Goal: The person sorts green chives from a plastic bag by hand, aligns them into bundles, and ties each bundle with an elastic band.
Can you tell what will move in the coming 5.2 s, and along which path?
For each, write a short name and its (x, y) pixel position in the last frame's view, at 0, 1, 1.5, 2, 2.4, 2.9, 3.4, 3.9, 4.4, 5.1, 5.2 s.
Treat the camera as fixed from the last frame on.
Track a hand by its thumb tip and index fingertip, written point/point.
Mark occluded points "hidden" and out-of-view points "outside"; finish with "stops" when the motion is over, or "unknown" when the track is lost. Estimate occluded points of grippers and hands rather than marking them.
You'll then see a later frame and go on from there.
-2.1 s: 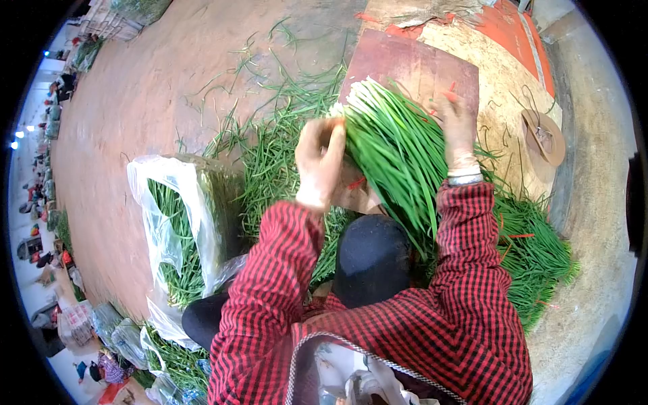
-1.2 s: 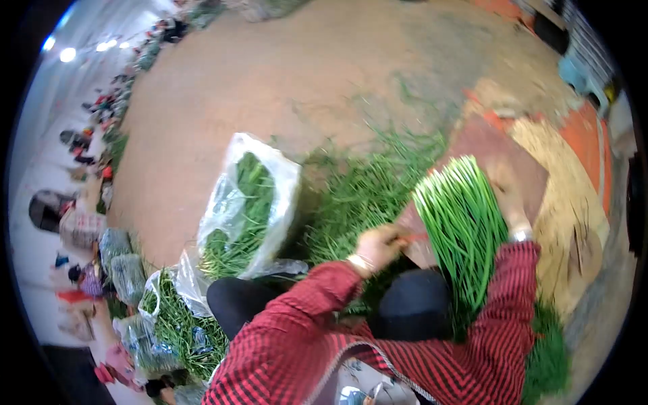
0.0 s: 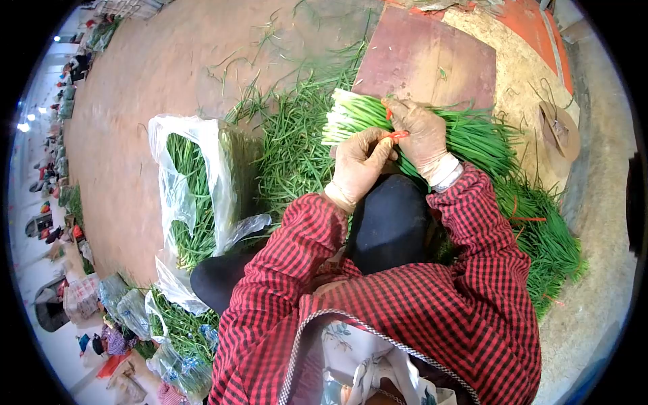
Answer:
bundle of trimmed green chives: (415, 132) (420, 136) (433, 133) (422, 123) (423, 125) (433, 134) (434, 117) (379, 121) (426, 104) (462, 113) (467, 114)
red tie band: (395, 132) (397, 118) (403, 129) (397, 114) (402, 119) (408, 130) (408, 128) (392, 122) (376, 117) (395, 112) (393, 81)
left hand: (391, 141)/(395, 143) (395, 134)/(388, 131) (375, 118)/(374, 102) (379, 160)/(380, 146) (394, 166)/(396, 151) (398, 168)/(395, 106) (405, 152)/(388, 114) (380, 154)/(371, 118) (368, 153)/(347, 113) (405, 165)/(391, 111) (396, 151)/(379, 106)
right hand: (393, 122)/(387, 104) (398, 115)/(395, 109) (418, 105)/(413, 108) (406, 73)/(404, 78) (412, 90)/(408, 92) (405, 87)/(404, 80) (415, 161)/(414, 152) (381, 158)/(394, 136) (395, 163)/(391, 151) (408, 126)/(398, 143) (392, 96)/(381, 113)

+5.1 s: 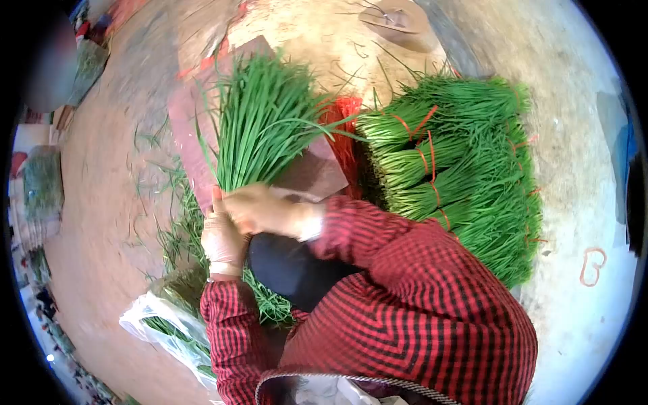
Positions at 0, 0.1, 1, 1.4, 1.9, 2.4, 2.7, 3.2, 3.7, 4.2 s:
bundle of trimmed green chives: (253, 142) (258, 139) (497, 241) (535, 282) (487, 304) (480, 308) (472, 311) (472, 312) (489, 312) (489, 312)
red tie band: (217, 194) (174, 206) (436, 257) (518, 275) (487, 297) (461, 312) (448, 318) (450, 320) hidden hidden
left hand: (268, 212)/(224, 185) (252, 210)/(214, 193) (438, 272)/(431, 237) (391, 229)/(388, 212) (391, 243)/(392, 228) (391, 248)/(390, 230) (389, 250)/(390, 232) (389, 251)/(389, 232) (387, 252)/(391, 235) (395, 258)/(398, 240)
right hand: (222, 206)/(231, 220) (181, 218)/(192, 228) (482, 225)/(462, 188) (544, 276)/(543, 273) (464, 300)/(473, 311) (459, 305)/(465, 315) (461, 306)/(461, 315) (475, 311)/(476, 318) (464, 296)/(469, 300) (452, 312)/(450, 301)

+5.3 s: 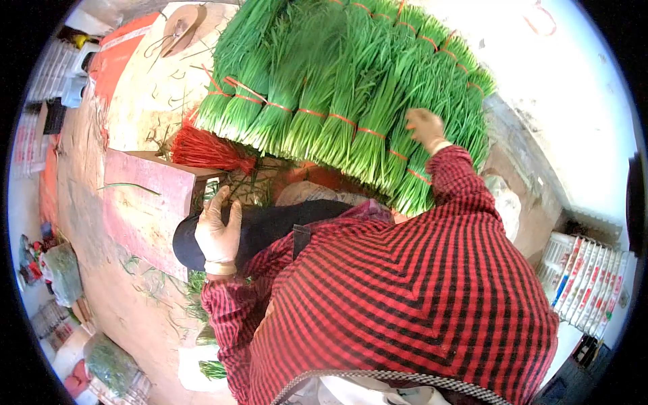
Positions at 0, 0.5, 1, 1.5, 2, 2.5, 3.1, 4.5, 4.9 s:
bundle of trimmed green chives: (470, 144) (470, 144) (470, 144) (470, 144) (472, 162) (457, 156) (454, 157) (417, 133) hidden
left hand: (237, 202)/(226, 187) (243, 202)/(233, 187) (244, 197)/(234, 183) (244, 199)/(236, 184) (247, 197)/(238, 182) (246, 200)/(238, 185) (237, 201)/(230, 186) (186, 277)/(188, 268) (199, 292)/(201, 286)
right hand: (409, 111)/(409, 111) (414, 137)/(434, 143) (461, 136)/(455, 148) (453, 119)/(445, 123) (466, 166)/(478, 165) (443, 176)/(461, 171) (458, 123)/(463, 116) (383, 40)/(384, 41) (190, 141)/(189, 130)

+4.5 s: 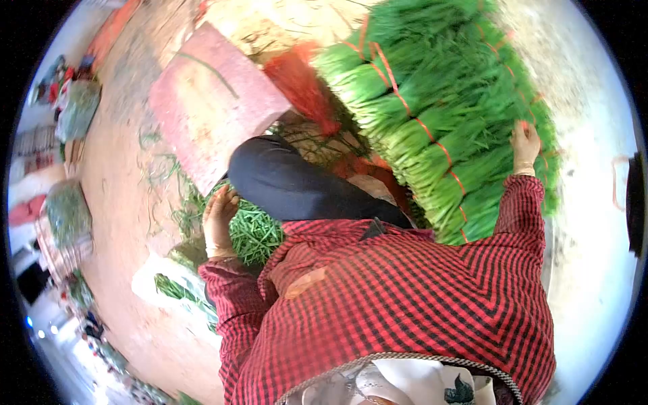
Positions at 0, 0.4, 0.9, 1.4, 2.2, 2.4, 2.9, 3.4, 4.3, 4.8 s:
red tie band: hidden hidden hidden (288, 7) (328, 155) (291, 56) (192, 128) hidden hidden hidden
loose bunch of green chives: hidden hidden hidden hidden hidden hidden hidden hidden (237, 321) (203, 325)
clear plastic bag of chives: (174, 283) (174, 283) (174, 283) (174, 283) (174, 283) (174, 283) (174, 283) (174, 283) (222, 319) (209, 297)
left hand: (218, 194)/(224, 186) (217, 213)/(220, 208) (234, 214)/(235, 210) (232, 228)/(230, 223) (218, 247)/(216, 239) (219, 256)/(217, 248) (202, 323)/(199, 318) (245, 342)/(246, 338) (249, 367)/(250, 367) (230, 345)/(224, 343)
right hand: (516, 122)/(514, 122) (299, 71)/(303, 61) (309, 55)/(325, 50) outside/(285, 9) (333, 164)/(347, 174) (290, 36)/(298, 48) (186, 133)/(191, 126) (199, 325)/(198, 325) (250, 322)/(239, 332) (216, 317)/(204, 327)

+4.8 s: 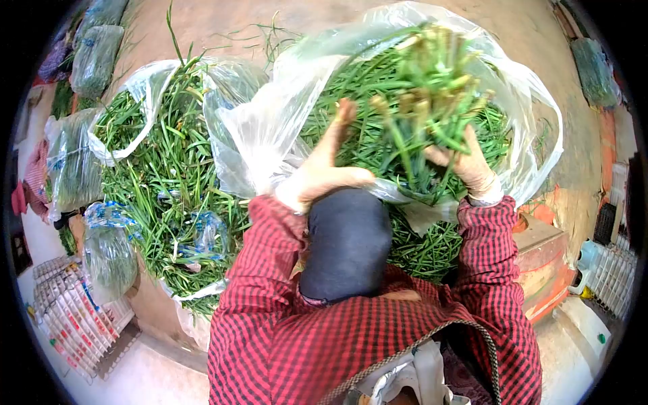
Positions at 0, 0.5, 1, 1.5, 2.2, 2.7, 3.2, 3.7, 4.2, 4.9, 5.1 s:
loose bunch of green chives: (425, 111) (620, 256) (491, 305) (484, 267) (503, 286) (457, 333) (407, 323) (406, 313) (408, 310) (414, 303) (420, 307)
right hand: (421, 160)/(423, 113) (602, 284)/(592, 231) (479, 332)/(515, 286) (487, 263)/(499, 244) (516, 315)/(506, 293) (526, 277)/(528, 253) (547, 251)/(539, 249) (463, 278)/(465, 258) (495, 277)/(503, 253) (495, 311)/(506, 279) (480, 278)/(483, 266)

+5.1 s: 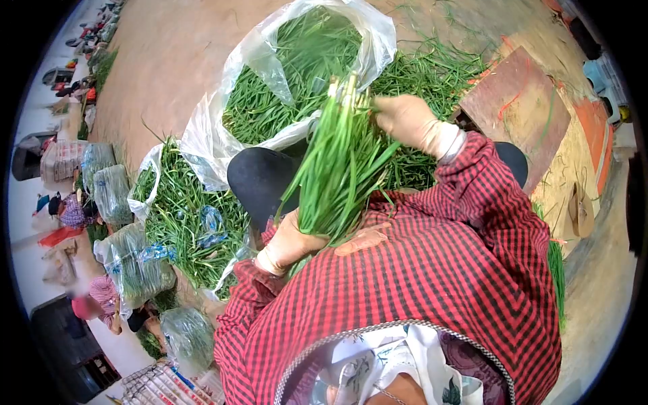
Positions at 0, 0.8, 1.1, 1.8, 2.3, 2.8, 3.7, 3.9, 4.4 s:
loose bunch of green chives: (336, 170) (320, 169) (322, 172) (318, 170) (321, 163) (311, 155) (300, 174) (311, 175) (309, 193)
left hand: (331, 239)/(331, 209) (313, 237)/(317, 202) (311, 242)/(317, 205) (315, 238)/(318, 209) (295, 224)/(289, 182) (266, 207)/(275, 160) (252, 212)/(265, 175) (260, 208)/(275, 173) (262, 215)/(283, 183)
right hand: (380, 115)/(379, 107) (390, 128)/(394, 134) (446, 96)/(450, 98) (407, 92)/(410, 68) (413, 98)/(410, 92) (399, 100)/(392, 98) (425, 117)/(427, 115) (369, 139)/(369, 104) (360, 184)/(358, 175)

